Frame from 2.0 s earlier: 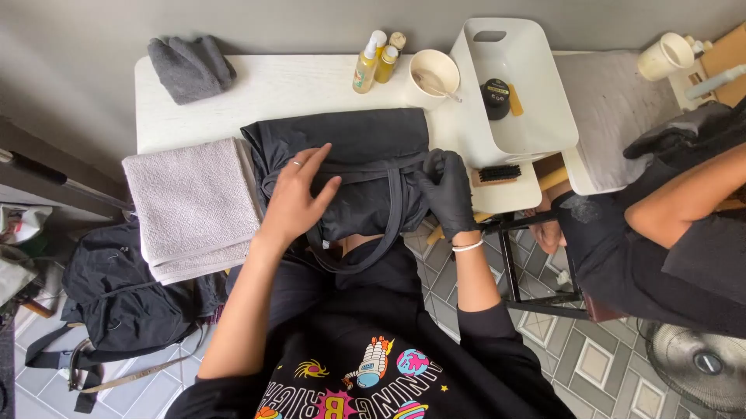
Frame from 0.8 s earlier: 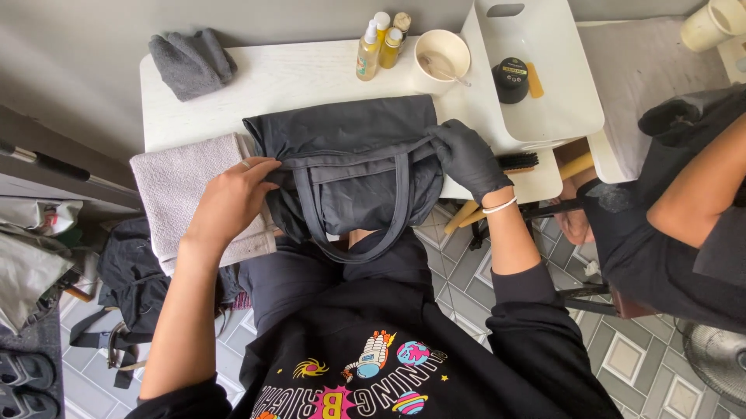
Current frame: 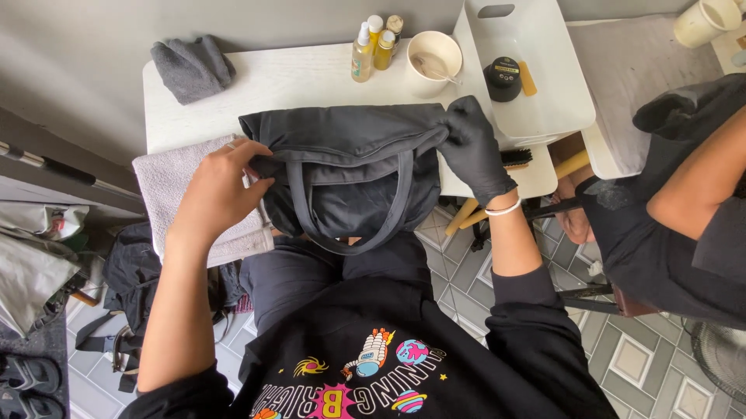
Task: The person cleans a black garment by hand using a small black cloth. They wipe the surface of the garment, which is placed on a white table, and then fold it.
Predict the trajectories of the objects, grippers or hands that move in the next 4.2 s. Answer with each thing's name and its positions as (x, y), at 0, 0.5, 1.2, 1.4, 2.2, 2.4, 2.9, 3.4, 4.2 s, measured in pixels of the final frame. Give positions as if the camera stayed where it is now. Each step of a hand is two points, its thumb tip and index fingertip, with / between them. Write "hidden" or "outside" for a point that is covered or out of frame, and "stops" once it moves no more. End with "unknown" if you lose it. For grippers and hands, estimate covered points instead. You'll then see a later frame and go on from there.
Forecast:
black tote bag with white-stitched pocket: (350, 172) (366, 223) (321, 258) (329, 328) (327, 263) (337, 245) (339, 189) stops
small black wiping cloth: hidden hidden hidden hidden hidden (514, 181) (422, 152) (366, 135) (312, 132)
left hand: (266, 183)/(271, 154) (217, 253)/(237, 230) (182, 278)/(164, 267) (172, 409)/(171, 386) (208, 283)/(165, 242) (213, 224)/(172, 180) (243, 137)/(240, 117) (344, 175)/(316, 124) (312, 171)/(274, 114)
right hand: (432, 130)/(434, 127) (519, 218)/(509, 197) (443, 209)/(457, 195) (503, 291)/(515, 273) (467, 214)/(470, 169) (475, 194)/(475, 150) (404, 103)/(424, 68) (365, 139)/(362, 124) (306, 135)/(307, 138)

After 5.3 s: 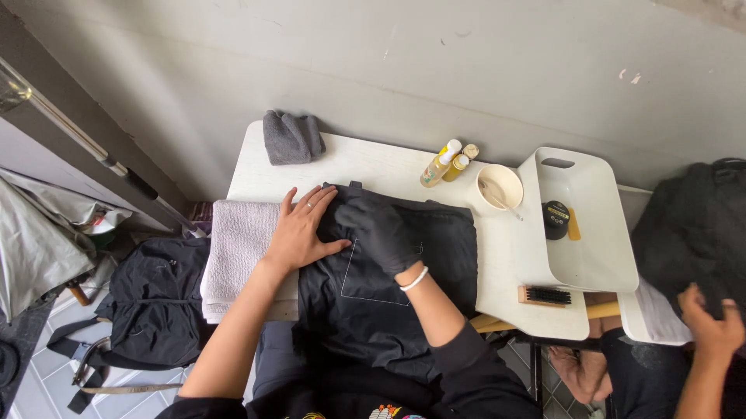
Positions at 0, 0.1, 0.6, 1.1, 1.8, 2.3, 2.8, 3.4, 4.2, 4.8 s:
small black wiping cloth: (346, 215) (334, 216) (372, 226) (453, 236) (332, 224) (412, 232) (471, 239) (346, 255) (433, 288) (423, 237)
left hand: (348, 244)/(337, 191) (342, 247)/(333, 180) (348, 244)/(340, 197) (352, 247)/(343, 198) (338, 252)/(322, 180) (349, 248)/(340, 196) (354, 239)/(344, 195) (329, 221)/(338, 199) (328, 221)/(339, 200) (335, 223)/(342, 202)
right hand: (343, 218)/(334, 210) (325, 211)/(322, 192) (370, 229)/(361, 227) (449, 236)/(444, 228) (343, 229)/(335, 220) (413, 237)/(402, 232) (465, 245)/(462, 232) (335, 271)/(334, 263) (435, 300)/(426, 284) (425, 243)/(423, 225)

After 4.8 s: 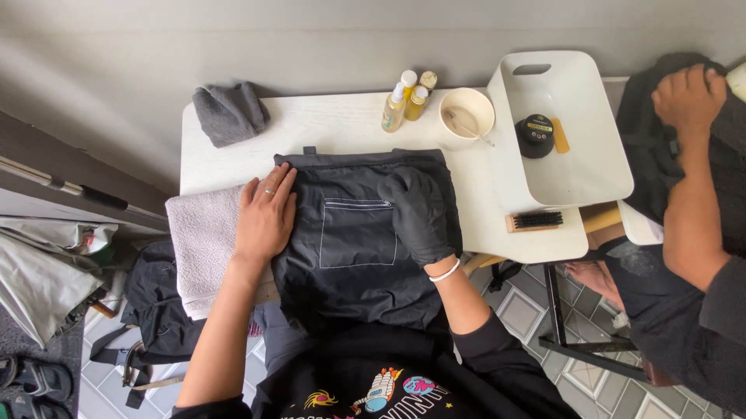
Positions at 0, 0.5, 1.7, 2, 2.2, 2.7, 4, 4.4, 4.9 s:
small black wiping cloth: (392, 189) (382, 203) (391, 203) (387, 190) (411, 194) (443, 215) (442, 208) (406, 217) (284, 200)
left hand: (294, 195)/(296, 170) (306, 199)/(302, 177) (305, 198)/(304, 178) (300, 199)/(302, 179) (298, 199)/(300, 178) (297, 199)/(300, 177) (301, 201)/(305, 179) (291, 194)/(297, 173) (265, 188)/(271, 167)
right hand: (395, 194)/(388, 175) (376, 199)/(382, 181) (382, 192)/(395, 181) (381, 177)/(391, 168) (405, 180)/(419, 166) (447, 202)/(455, 195) (441, 199)/(452, 189) (396, 205)/(415, 195) (278, 194)/(284, 179)

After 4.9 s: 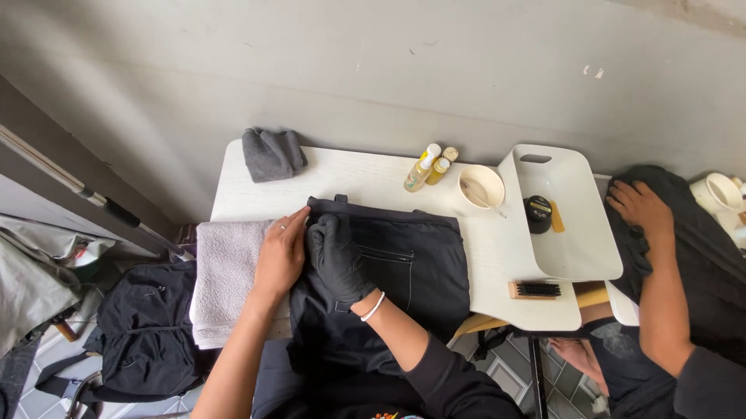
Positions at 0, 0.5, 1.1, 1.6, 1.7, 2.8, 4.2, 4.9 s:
small black wiping cloth: (316, 241) (321, 254) (365, 313) (312, 258) (310, 257) (395, 316) (441, 286) (420, 281)
left hand: (301, 227)/(309, 209) (305, 233)/(321, 218) (306, 236)/(321, 215) (311, 233)/(323, 216) (308, 232)/(321, 215) (310, 235)/(321, 216) (348, 254)/(352, 238) (349, 266)/(345, 244)
right hand: (312, 235)/(320, 222) (312, 248)/(321, 225) (367, 307)/(375, 306) (302, 245)/(312, 223) (303, 244)/(315, 222) (393, 296)/(401, 296) (436, 270)/(457, 260) (419, 270)/(429, 274)

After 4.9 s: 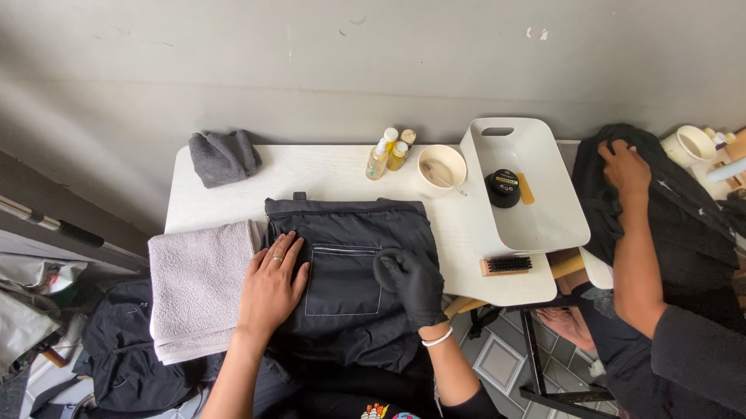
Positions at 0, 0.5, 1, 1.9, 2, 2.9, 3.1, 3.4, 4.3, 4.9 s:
black tote bag with white-stitched pocket: (347, 286) (340, 286) (340, 283) (349, 275) (346, 281) (346, 285) (347, 287) (355, 283) (367, 265) (369, 266)
small black wiping cloth: (386, 269) (388, 267) (265, 295) (318, 293) (351, 284) (438, 293) (430, 289) (418, 283) (381, 263) (439, 262)
left hand: (308, 263)/(302, 241) (261, 271)/(262, 256) (245, 297)/(245, 281) (254, 291)/(253, 270) (255, 292)/(255, 271) (260, 280)/(260, 273) (270, 275)/(269, 276) (260, 276)/(265, 278) (299, 233)/(303, 221) (310, 235)/(317, 214)
right hand: (383, 258)/(394, 260) (382, 263)/(403, 237) (255, 316)/(252, 275) (313, 308)/(304, 296) (351, 297)/(335, 281) (432, 287)/(441, 274) (424, 281)/(430, 270) (451, 270)/(454, 262) (373, 277)/(377, 241) (434, 254)/(431, 237)

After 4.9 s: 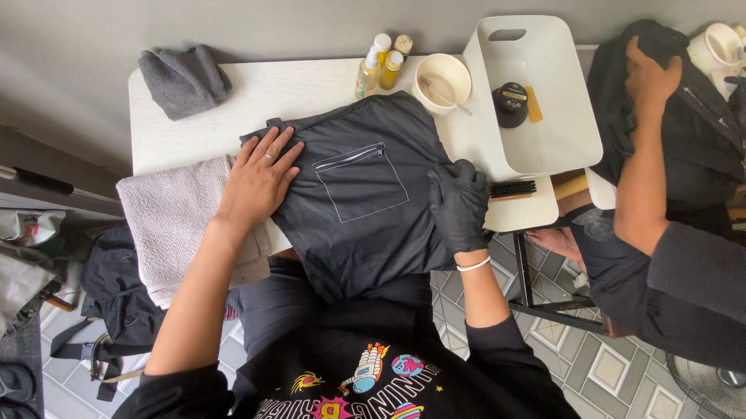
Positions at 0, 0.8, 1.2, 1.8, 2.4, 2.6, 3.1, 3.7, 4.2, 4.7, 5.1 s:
small black wiping cloth: (439, 190) (295, 227) (317, 246) (318, 225) (317, 207) (334, 225) (330, 200) (344, 211) (354, 208) (345, 190) (343, 192)
left hand: (299, 168)/(304, 144) (290, 146)/(297, 132) (286, 144)/(296, 133) (285, 144)/(296, 132) (290, 145)/(296, 130) (291, 144)/(298, 130) (298, 141)/(295, 132) (319, 152)/(294, 129) (316, 149)/(300, 129) stops
right hand: (434, 182)/(431, 164) (280, 236)/(284, 227) (304, 260)/(311, 252) (311, 239)/(317, 235) (310, 221)/(308, 209) (328, 238)/(328, 226) (332, 215)/(319, 199) (344, 221)/(334, 212) (354, 215)/(344, 206) (340, 195)/(338, 185) (329, 194)/(334, 183)

